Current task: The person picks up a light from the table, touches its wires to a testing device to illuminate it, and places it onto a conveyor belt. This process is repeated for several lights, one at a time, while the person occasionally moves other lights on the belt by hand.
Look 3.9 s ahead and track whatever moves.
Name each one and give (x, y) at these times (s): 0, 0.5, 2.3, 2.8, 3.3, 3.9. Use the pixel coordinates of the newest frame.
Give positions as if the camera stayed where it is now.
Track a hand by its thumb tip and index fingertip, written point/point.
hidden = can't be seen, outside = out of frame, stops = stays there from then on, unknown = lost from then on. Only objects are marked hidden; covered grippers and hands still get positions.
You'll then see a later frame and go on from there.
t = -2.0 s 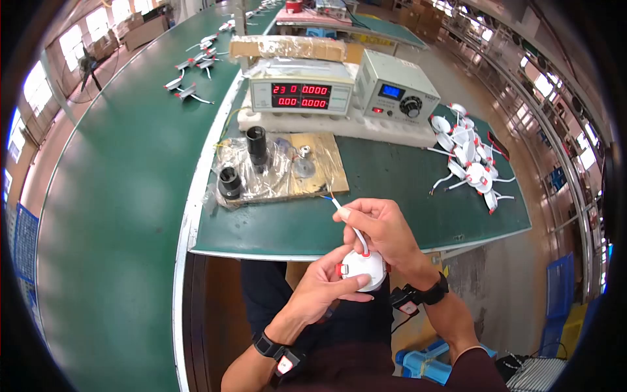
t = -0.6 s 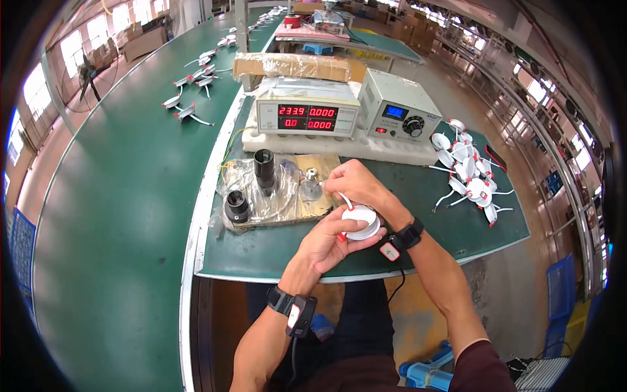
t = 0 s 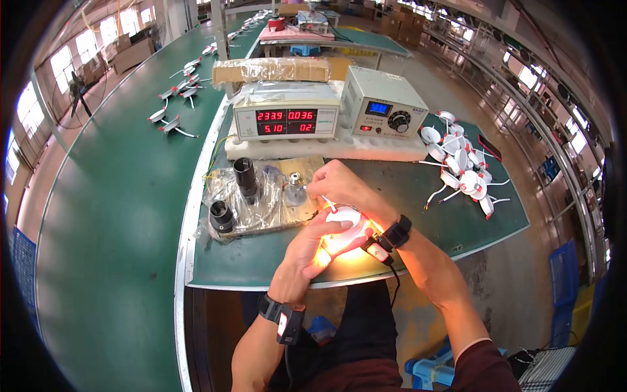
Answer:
white round downlight with red clips: (450, 179) (450, 179) hidden (385, 332) (360, 341) (351, 305)

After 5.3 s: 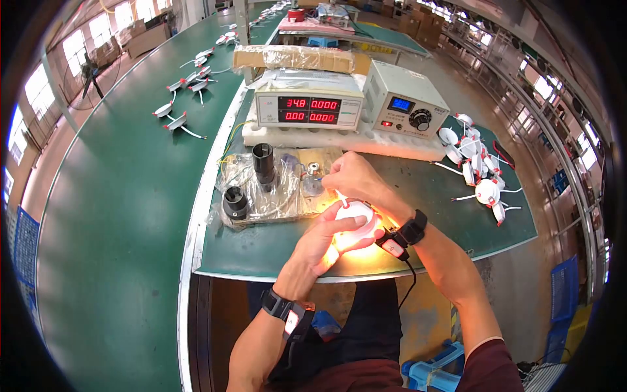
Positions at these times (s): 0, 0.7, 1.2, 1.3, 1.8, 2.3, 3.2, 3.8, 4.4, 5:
white round downlight with red clips: (356, 221) (338, 243) outside hidden hidden hidden hidden hidden hidden hidden
white round downlight with red clips: (487, 192) (487, 192) (450, 236) (440, 246) (371, 302) (368, 296) (364, 235) (362, 224) (359, 231) hidden
left hand: (362, 219)/(365, 203) (334, 230)/(342, 222) outside unknown
right hand: (328, 183)/(338, 187) (321, 182)/(330, 195) (468, 194)/(470, 198) (462, 187)/(460, 184) (350, 307)/(352, 300) (338, 277)/(335, 281) (331, 190)/(333, 196) (329, 185)/(336, 191) (325, 183)/(335, 190) (335, 255)/(341, 264)

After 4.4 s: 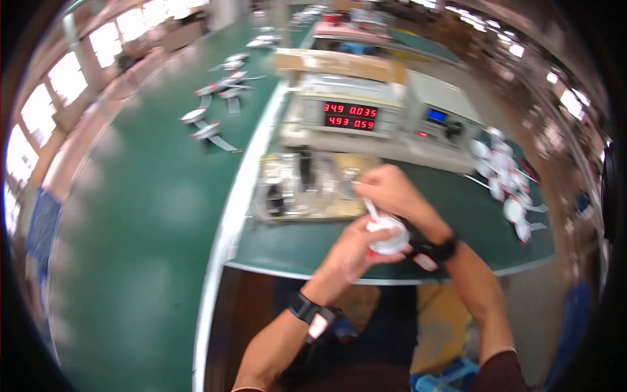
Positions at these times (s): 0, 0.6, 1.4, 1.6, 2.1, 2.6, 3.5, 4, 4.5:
white round downlight with red clips: (387, 236) outside outside stops
white round downlight with red clips: (206, 131) (206, 131) (174, 177) (142, 240) (325, 342) (361, 334) (404, 226) (400, 225) (392, 231)
left hand: (392, 228)/(396, 220) (139, 391)/(124, 390) (203, 181)/(206, 178) (170, 220)/(170, 214) (255, 303)/(265, 295) (308, 298)/(323, 300) (407, 223)/(412, 212) (407, 216)/(407, 204) (399, 220)/(399, 210)
right hand: (359, 188)/(367, 195) (365, 256)/(370, 265) (408, 282)/(407, 282) (347, 286)/(349, 291) (283, 323)/(286, 310) (341, 306)/(335, 305) (368, 188)/(372, 195) (366, 188)/(369, 193) (356, 188)/(362, 195)

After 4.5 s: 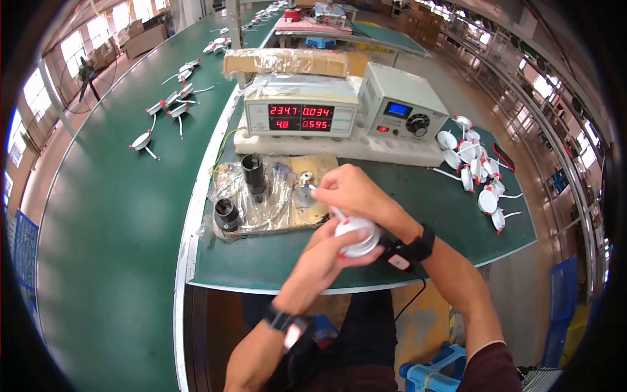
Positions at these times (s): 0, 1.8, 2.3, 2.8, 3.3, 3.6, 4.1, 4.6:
white round downlight with red clips: (141, 141) hidden (287, 332) (329, 328) (343, 316) (356, 283) (366, 234) (362, 231)
left hand: (362, 229)/(363, 217) (109, 254)/(106, 253) (200, 362)/(197, 355) (233, 345)/(244, 343) (328, 327)/(325, 294) (372, 312)/(361, 276) (367, 234)/(369, 216) (366, 226)/(369, 211)
right hand: (313, 196)/(322, 202) (309, 315)/(308, 314) (223, 372)/(224, 360) (283, 359)/(281, 352) (321, 291)/(312, 293) (340, 249)/(337, 253) (330, 195)/(334, 197) (326, 194)/(329, 194)

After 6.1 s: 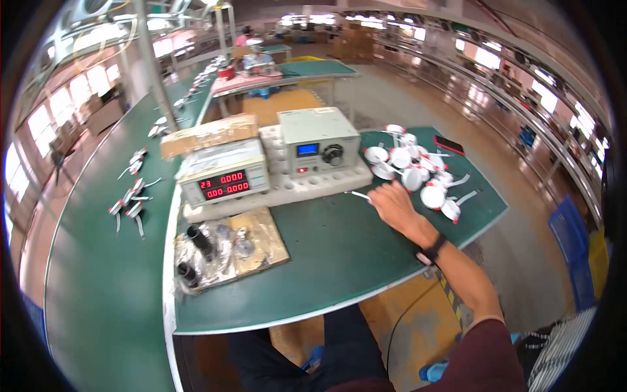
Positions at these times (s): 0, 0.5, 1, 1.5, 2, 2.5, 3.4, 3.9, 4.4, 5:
white round downlight with red clips: hidden (294, 365) (302, 350) (302, 292) (287, 268) (286, 265) hidden hidden hidden hidden
white round downlight with red clips: (134, 210) (134, 210) (134, 210) (134, 210) (134, 210) (134, 210) hidden hidden (110, 235) (117, 376)

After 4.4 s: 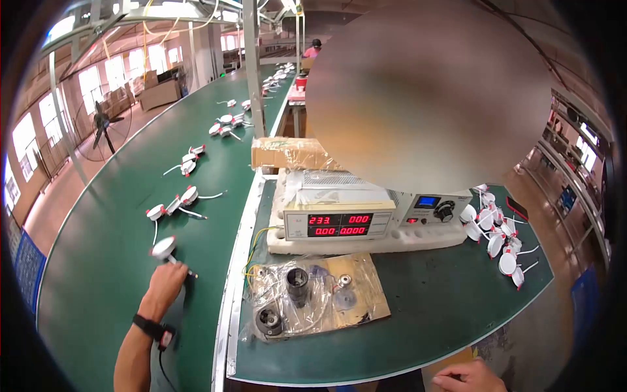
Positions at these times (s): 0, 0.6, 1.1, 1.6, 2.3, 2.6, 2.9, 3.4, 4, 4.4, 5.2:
white round downlight with red clips: (164, 248) outside outside outside (403, 342) (395, 336) (396, 336) (397, 335) (398, 334) (397, 333) outside
left hand: (180, 277)/(181, 276) outside outside outside (408, 339)/(409, 322) (401, 330)/(404, 318) (401, 330)/(404, 316) (403, 330)/(404, 313) (403, 328)/(404, 311) (401, 327)/(402, 310) outside
right hand: (436, 381)/(437, 381) outside outside (380, 388)/(375, 391) (366, 302)/(372, 308) (362, 298)/(366, 304) (362, 298)/(366, 303) (360, 297)/(368, 299) (360, 296)/(367, 297) (358, 297)/(365, 297) outside

